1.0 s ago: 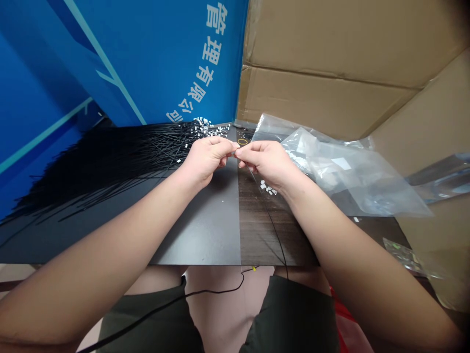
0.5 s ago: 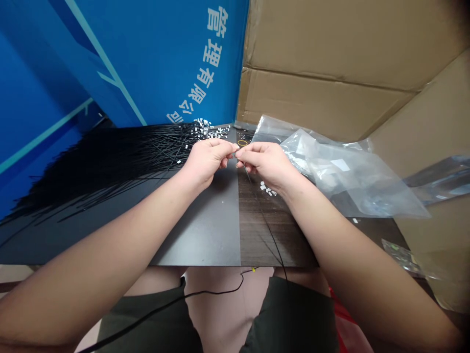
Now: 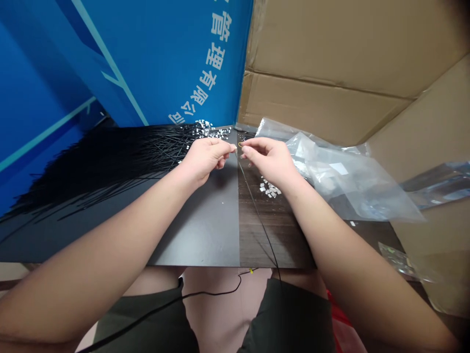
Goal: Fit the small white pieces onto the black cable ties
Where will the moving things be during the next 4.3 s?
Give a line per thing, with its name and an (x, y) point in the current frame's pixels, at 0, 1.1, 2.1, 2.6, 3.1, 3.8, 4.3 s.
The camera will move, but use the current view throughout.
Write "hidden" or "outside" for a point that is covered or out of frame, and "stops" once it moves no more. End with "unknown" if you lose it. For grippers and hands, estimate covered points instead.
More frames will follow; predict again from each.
black cable tie: (261, 220) (253, 237) (247, 243) (246, 243) (243, 241) (234, 237) (217, 241)

